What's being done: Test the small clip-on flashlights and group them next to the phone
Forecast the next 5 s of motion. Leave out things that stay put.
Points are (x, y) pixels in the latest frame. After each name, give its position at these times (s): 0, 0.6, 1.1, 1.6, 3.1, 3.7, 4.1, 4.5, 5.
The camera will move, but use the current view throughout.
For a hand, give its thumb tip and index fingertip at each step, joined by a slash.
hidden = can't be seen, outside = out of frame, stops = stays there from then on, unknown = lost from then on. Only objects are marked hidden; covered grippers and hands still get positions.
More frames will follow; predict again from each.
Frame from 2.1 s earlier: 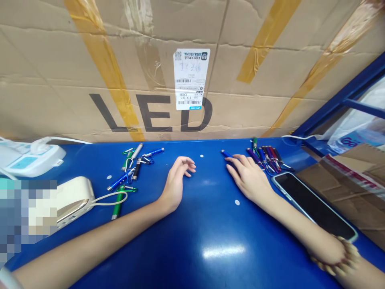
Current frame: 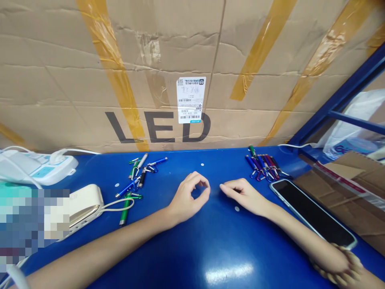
blue clip-on flashlight: (159, 161) (159, 161) (159, 161) (159, 161) (198, 173) (211, 193) (218, 205) (216, 199) (212, 197)
left hand: (207, 188)/(210, 191) (215, 212)/(220, 212) (217, 204)/(216, 213) (217, 199)/(210, 209) (198, 171)/(199, 164) (218, 199)/(206, 194) (226, 217)/(211, 211) (207, 188)/(217, 195) (201, 186)/(215, 201)
right hand: (218, 186)/(238, 197) (217, 203)/(237, 206) (217, 206)/(237, 208) (212, 203)/(232, 207) (216, 190)/(210, 187) (213, 195)/(204, 194) (211, 207)/(210, 215) (209, 205)/(206, 210) (207, 204)/(205, 208)

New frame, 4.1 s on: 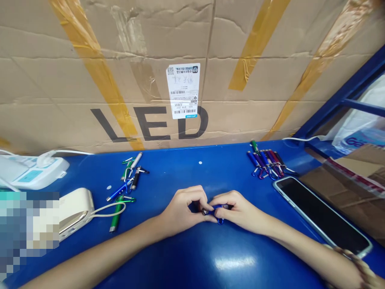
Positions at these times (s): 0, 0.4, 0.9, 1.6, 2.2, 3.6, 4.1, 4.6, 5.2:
blue clip-on flashlight: (215, 209) (209, 201) (204, 201) (206, 207) (209, 214) (206, 213) (208, 216) stops
left hand: (223, 223)/(206, 216) (200, 193)/(213, 199) (195, 190)/(211, 205) (188, 192)/(212, 194) (198, 208)/(220, 204) (196, 195)/(217, 204) (198, 196)/(218, 204) (197, 196)/(218, 208) (197, 198)/(217, 209)
right hand: (207, 211)/(207, 219) (205, 209)/(202, 212) (203, 207)/(201, 210) (204, 209)/(200, 209) (202, 213)/(199, 209) (203, 217)/(200, 214) (202, 224)/(202, 219) (201, 223)/(199, 216) (200, 222)/(199, 215)

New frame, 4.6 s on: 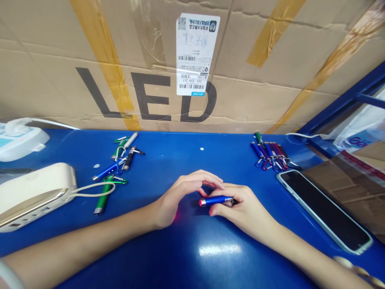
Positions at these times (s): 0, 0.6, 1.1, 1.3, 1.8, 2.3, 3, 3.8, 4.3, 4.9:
right hand: (203, 209)/(200, 203) (202, 209)/(199, 202) (201, 208)/(199, 201) (202, 211)/(199, 202) (201, 212)/(199, 203) (203, 211)/(199, 206) (201, 214)/(200, 207) (201, 217)/(201, 212) (202, 213)/(203, 216) (204, 208)/(200, 208)

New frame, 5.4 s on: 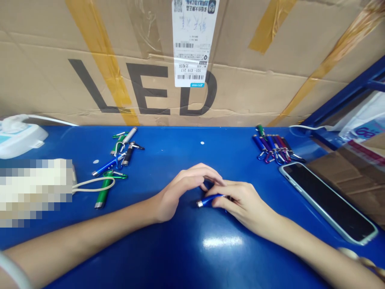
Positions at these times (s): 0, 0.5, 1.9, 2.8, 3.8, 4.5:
blue clip-on flashlight: (210, 200) (225, 164) hidden (257, 144) stops
black clip-on flashlight: (128, 156) (128, 156) (139, 150) (164, 151) (211, 179) (215, 183)
left hand: (204, 176)/(226, 189) (194, 167)/(203, 162) (174, 161)/(167, 152) (190, 165)/(186, 156) (204, 178)/(209, 177) (210, 184)/(209, 176)
right hand: (207, 197)/(203, 205) (222, 170)/(218, 159) (243, 155)/(239, 150) (236, 162)/(230, 158) (218, 178)/(212, 172) (216, 187)/(210, 181)

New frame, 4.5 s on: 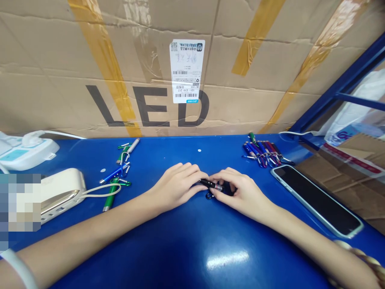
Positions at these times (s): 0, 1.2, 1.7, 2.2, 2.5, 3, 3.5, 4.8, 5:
black clip-on flashlight: (210, 184) (215, 188) (213, 194) (214, 193) (214, 191) (215, 186) stops
left hand: (207, 186)/(207, 179) (211, 197)/(203, 197) (206, 182)/(219, 181) (208, 185)/(224, 184) (201, 178)/(223, 182) (202, 174)/(224, 176) (199, 169)/(219, 174) stops
right hand: (213, 189)/(208, 184) (208, 194)/(203, 195) (205, 199)/(201, 200) (207, 201)/(202, 196) (208, 197)/(203, 192) (209, 192)/(205, 189) (210, 191)/(206, 185) (208, 196)/(210, 191) (208, 194)/(209, 190)

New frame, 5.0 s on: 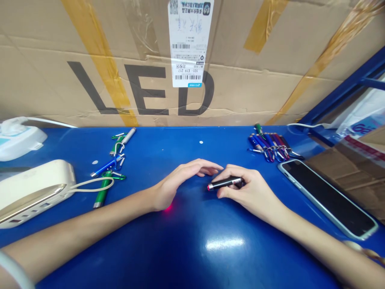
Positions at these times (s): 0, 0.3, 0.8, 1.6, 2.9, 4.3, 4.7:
black clip-on flashlight: (223, 183) (223, 183) (219, 182) (218, 182) (221, 184) (215, 192) (220, 184)
right hand: (211, 191)/(212, 186) (212, 187)/(210, 185) (212, 187)/(207, 183) (212, 187)/(207, 185) (211, 188)/(215, 193) (208, 194)/(217, 199) (210, 189)/(218, 197)

